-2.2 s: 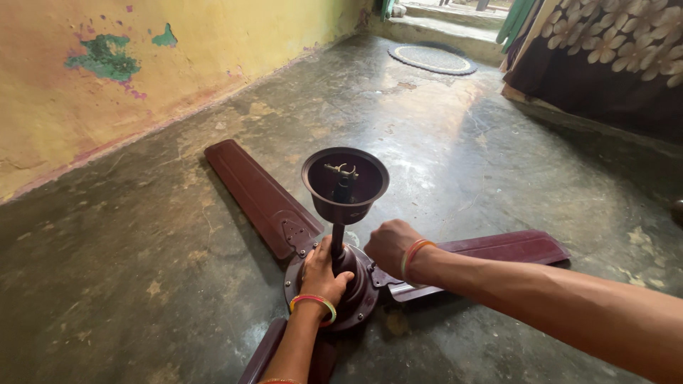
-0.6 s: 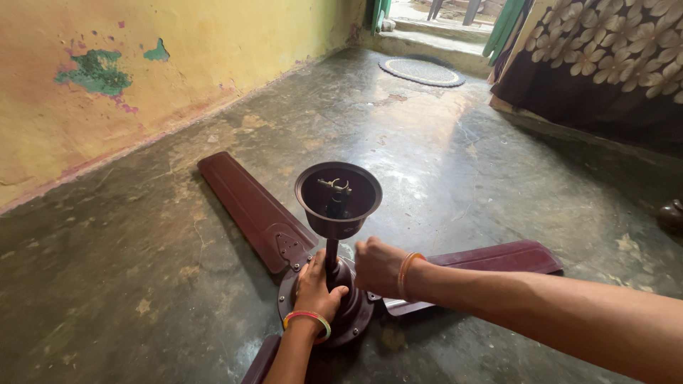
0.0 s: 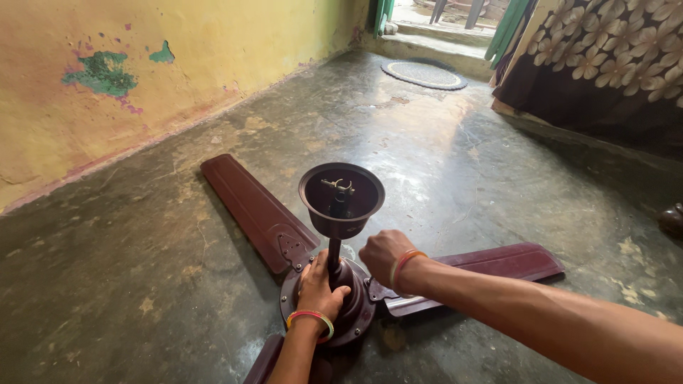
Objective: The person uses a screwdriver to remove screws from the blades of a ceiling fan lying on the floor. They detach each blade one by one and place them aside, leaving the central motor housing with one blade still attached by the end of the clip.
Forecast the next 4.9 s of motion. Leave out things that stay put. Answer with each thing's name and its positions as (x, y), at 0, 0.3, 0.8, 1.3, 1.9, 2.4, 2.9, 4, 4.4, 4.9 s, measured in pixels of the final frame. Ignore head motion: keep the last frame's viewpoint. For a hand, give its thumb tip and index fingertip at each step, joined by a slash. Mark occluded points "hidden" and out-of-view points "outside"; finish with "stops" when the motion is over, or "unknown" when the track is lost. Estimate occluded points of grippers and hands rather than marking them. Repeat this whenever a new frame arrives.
green-handled screwdriver: (375, 273) (378, 266) (373, 271) (381, 268) (388, 265) (374, 271) (374, 269) (387, 261) (377, 261) (381, 263)
right hand: (378, 262)/(386, 268) (383, 261)/(388, 256) (380, 266)/(385, 267) (382, 253)/(392, 262) (389, 255)/(403, 260) (379, 263)/(383, 256) (376, 262)/(385, 264) (395, 259)/(401, 258) (377, 246)/(379, 250) (383, 251)/(385, 253)

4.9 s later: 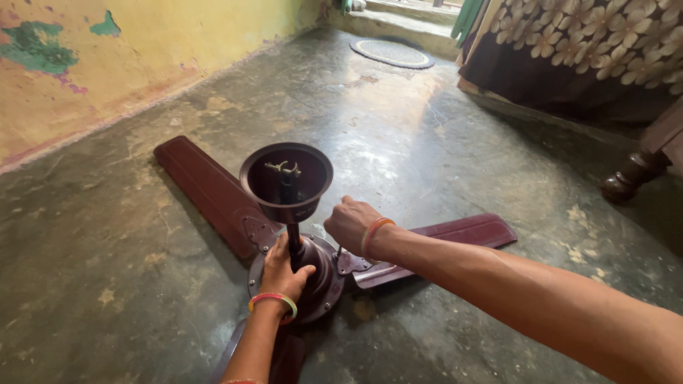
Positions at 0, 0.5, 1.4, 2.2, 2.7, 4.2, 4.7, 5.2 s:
green-handled screwdriver: (341, 244) (351, 241) hidden (346, 249) (348, 248) hidden (356, 244) (375, 292)
left hand: (312, 269)/(296, 241) (314, 268)/(299, 243) (312, 270)/(299, 242) (312, 271)/(299, 244) (311, 271)/(298, 244) (314, 278)/(299, 247) (310, 277)/(297, 245) (292, 280)/(264, 265)
right hand: (343, 232)/(346, 234) (352, 230)/(357, 235) (335, 235)/(335, 237) (341, 227)/(341, 233) (347, 230)/(350, 237) (360, 237)/(363, 243) (362, 239)/(359, 238) (401, 328)/(399, 323)

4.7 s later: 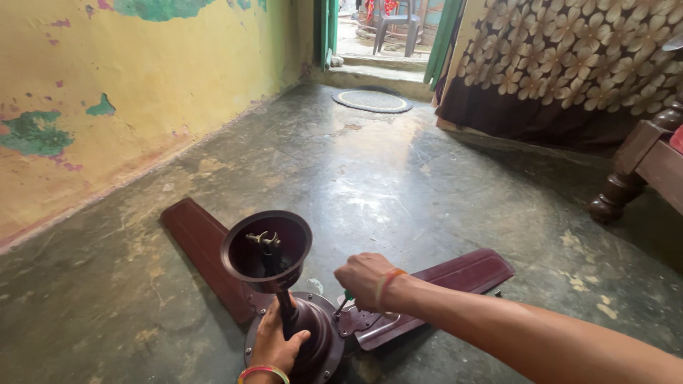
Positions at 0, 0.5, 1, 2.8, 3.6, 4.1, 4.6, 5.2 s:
green-handled screwdriver: (349, 295) (368, 345) outside stops
left hand: (307, 333)/(291, 300) (289, 338)/(259, 324) (346, 357)/(351, 356) (358, 373)/(372, 371) outside outside unknown
right hand: (355, 289)/(352, 287) (409, 381)/(405, 375) (337, 315)/(339, 304) (486, 296)/(488, 288) outside unknown

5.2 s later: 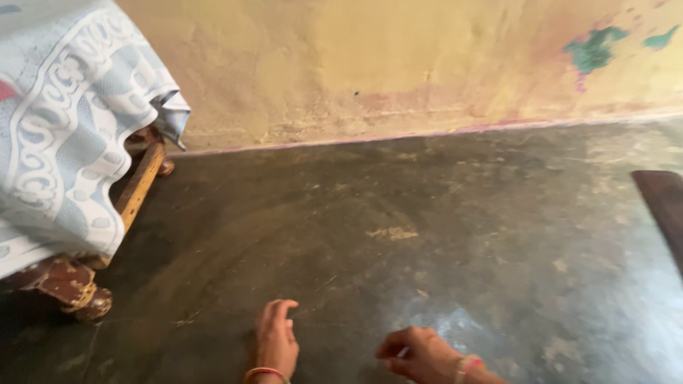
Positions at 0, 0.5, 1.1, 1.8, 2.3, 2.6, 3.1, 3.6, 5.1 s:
left hand: (286, 322)/(292, 303) (493, 260)/(497, 249) outside outside outside outside outside outside outside
right hand: (393, 362)/(385, 355) outside outside outside outside outside outside outside outside

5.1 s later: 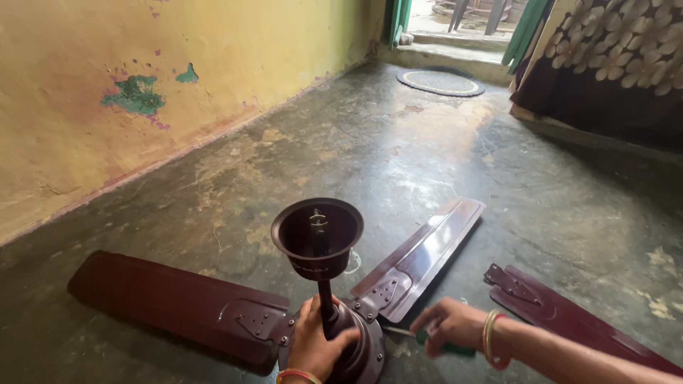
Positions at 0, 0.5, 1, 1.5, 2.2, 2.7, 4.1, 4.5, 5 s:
green-handled screwdriver: (425, 338) (384, 297) (382, 287) (381, 288) (372, 289) (370, 305) (375, 296) stops
left hand: (354, 326)/(335, 296) (350, 326)/(330, 293) (331, 302)/(331, 296) (333, 305)/(332, 299) (335, 308)/(333, 301) (337, 311)/(334, 300) (347, 307)/(327, 291) stops
right hand: (426, 346)/(406, 331) (386, 294)/(385, 289) (384, 283)/(382, 275) (383, 282)/(382, 279) (373, 290)/(377, 291) (377, 300)/(390, 299) (368, 284)/(374, 277) (361, 287)/(373, 284) (365, 286)/(368, 282)

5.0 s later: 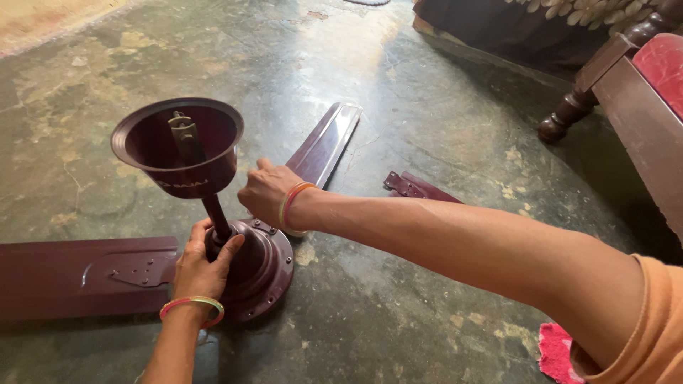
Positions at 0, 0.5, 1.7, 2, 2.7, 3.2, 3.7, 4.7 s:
green-handled screwdriver: (274, 221) (273, 221) (270, 217) (270, 209) hidden hidden (261, 213) (299, 197)
right hand: (263, 211)/(266, 207) (266, 206)/(280, 203) (269, 198)/(273, 201) (273, 199)/(271, 198) (251, 210)/(253, 209) (266, 218)/(266, 210) (255, 209)/(247, 203) (305, 185)/(310, 184)

